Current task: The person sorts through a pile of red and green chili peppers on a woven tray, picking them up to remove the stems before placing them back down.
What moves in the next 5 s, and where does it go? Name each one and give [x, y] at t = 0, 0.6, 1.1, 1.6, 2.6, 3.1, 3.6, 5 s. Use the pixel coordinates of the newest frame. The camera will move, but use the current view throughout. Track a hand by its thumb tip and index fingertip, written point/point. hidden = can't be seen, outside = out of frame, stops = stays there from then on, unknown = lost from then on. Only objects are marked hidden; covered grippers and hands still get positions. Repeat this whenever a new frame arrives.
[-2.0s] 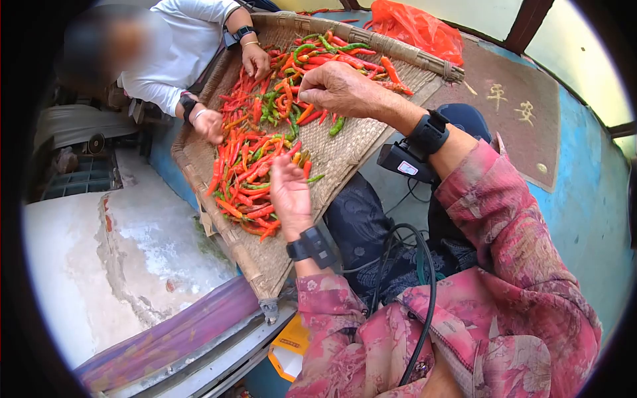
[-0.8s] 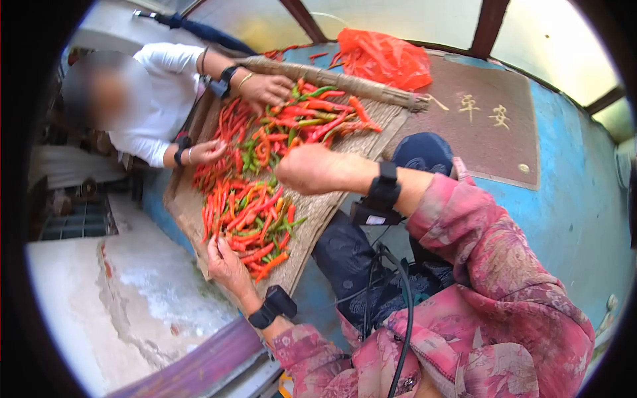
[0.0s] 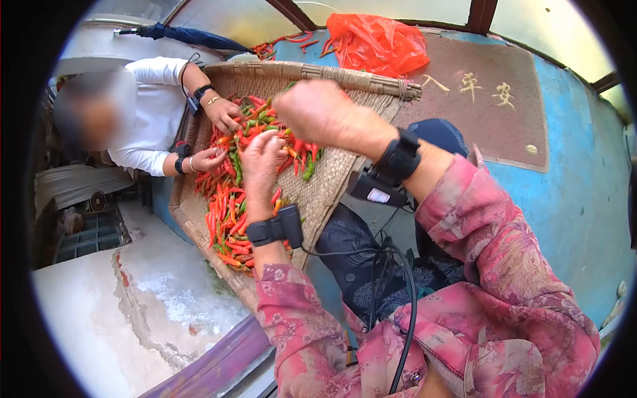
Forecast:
orange chili pepper: hidden [324, 133] [274, 184] [257, 227] hidden hidden hidden hidden
long red chili pepper: hidden hidden hidden hidden [274, 126] [213, 198] [207, 202] hidden
left hand: [278, 137]/[278, 130] [314, 125]/[310, 121] [273, 183]/[272, 177] [262, 239]/[264, 234] [290, 144]/[286, 145] [210, 218]/[219, 195] [292, 160]/[287, 157] [269, 169]/[254, 155]
right hand: [293, 119]/[296, 115] [292, 54]/[289, 56] [280, 94]/[285, 95] [274, 155]/[283, 165] [255, 76]/[256, 84] [250, 97]/[251, 102] [242, 108]/[244, 114] [237, 120]/[242, 126]

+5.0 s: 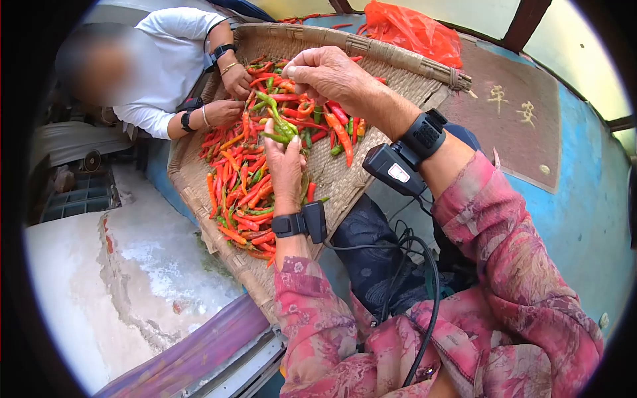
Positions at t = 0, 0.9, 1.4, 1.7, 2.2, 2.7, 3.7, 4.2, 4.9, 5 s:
green chili pepper: hidden hidden [268, 179] [232, 197] [219, 209] [219, 209] hidden hidden hidden hidden
thin yellow-green chili pepper: hidden hidden hidden [290, 161] [288, 146] hidden hidden hidden hidden hidden
thick red chili pepper: hidden hidden hidden hidden hidden hidden [261, 183] [277, 169] [287, 166] [290, 158]
left hand: [298, 139]/[282, 122] [302, 148]/[294, 148] [272, 170]/[269, 167] [227, 193]/[233, 183] [303, 155]/[288, 152] [239, 166]/[248, 158] [250, 184]/[251, 178] [265, 171]/[263, 162] [273, 174]/[263, 163] [274, 176]/[265, 165]
right hand: [284, 73]/[285, 81] [284, 128]/[288, 127] [288, 129]/[290, 127] [289, 132]/[288, 131] [284, 130]/[285, 127] [286, 120]/[292, 117] [290, 127]/[290, 125] [294, 176]/[300, 171] [306, 168]/[321, 162] [307, 149]/[321, 144]

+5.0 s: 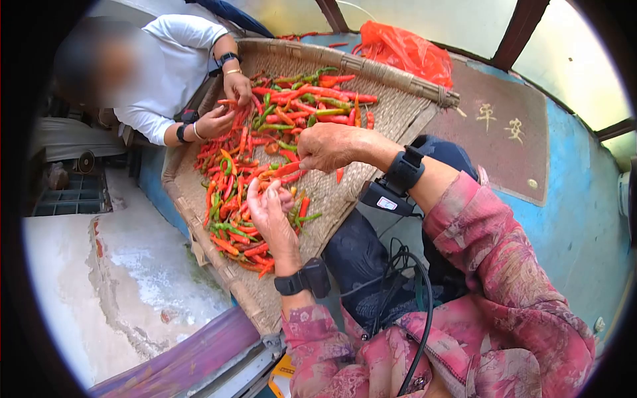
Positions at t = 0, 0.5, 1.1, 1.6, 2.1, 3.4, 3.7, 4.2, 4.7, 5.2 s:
small red chili pepper: hidden hidden hidden hidden hidden [194, 203] [204, 227] stops
dark green chili pepper: hidden hidden hidden hidden hidden hidden hidden [291, 166] [234, 197] [244, 202]
yellow-green chili pepper: hidden hidden hidden hidden hidden hidden hidden [280, 162] [264, 189] [271, 186]
left hand: [271, 187]/[263, 176] [281, 159]/[274, 155] [222, 201]/[222, 196] [281, 167]/[281, 165] [236, 176]/[237, 171] [211, 207]/[213, 206] [286, 152]/[258, 138] [288, 176]/[284, 171] [239, 202]/[243, 191] [241, 206]/[251, 203]
right hand: [303, 162]/[316, 158] [287, 95]/[289, 100] [284, 117]/[291, 121] [288, 118]/[289, 123] [291, 123]/[294, 128] [286, 122]/[292, 126] [288, 121]/[292, 123] [289, 121]/[291, 121] [285, 133]/[291, 134] [287, 157]/[275, 148]

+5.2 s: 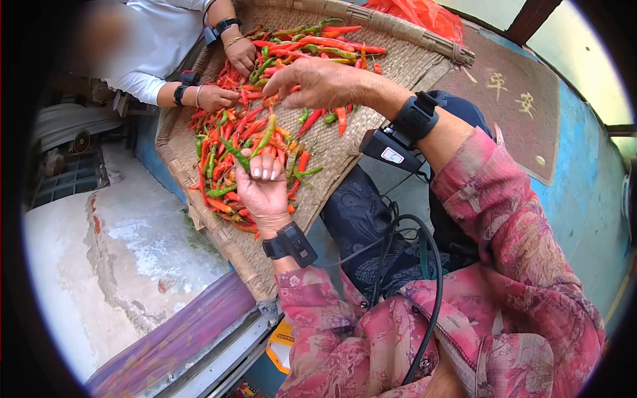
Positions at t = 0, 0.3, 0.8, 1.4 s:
dark green chili pepper: [236, 153] [236, 144] [217, 177] [217, 177]
yellow-green chili pepper: [266, 135] [267, 138] [216, 188] [216, 188]
left hand: [234, 160]/[245, 155] [231, 151]/[245, 144] [224, 167]/[212, 160] [301, 130]/[288, 125]
right hand: [284, 104]/[272, 95] [294, 137]/[292, 133] [282, 84]/[283, 82] [286, 80]/[285, 81]

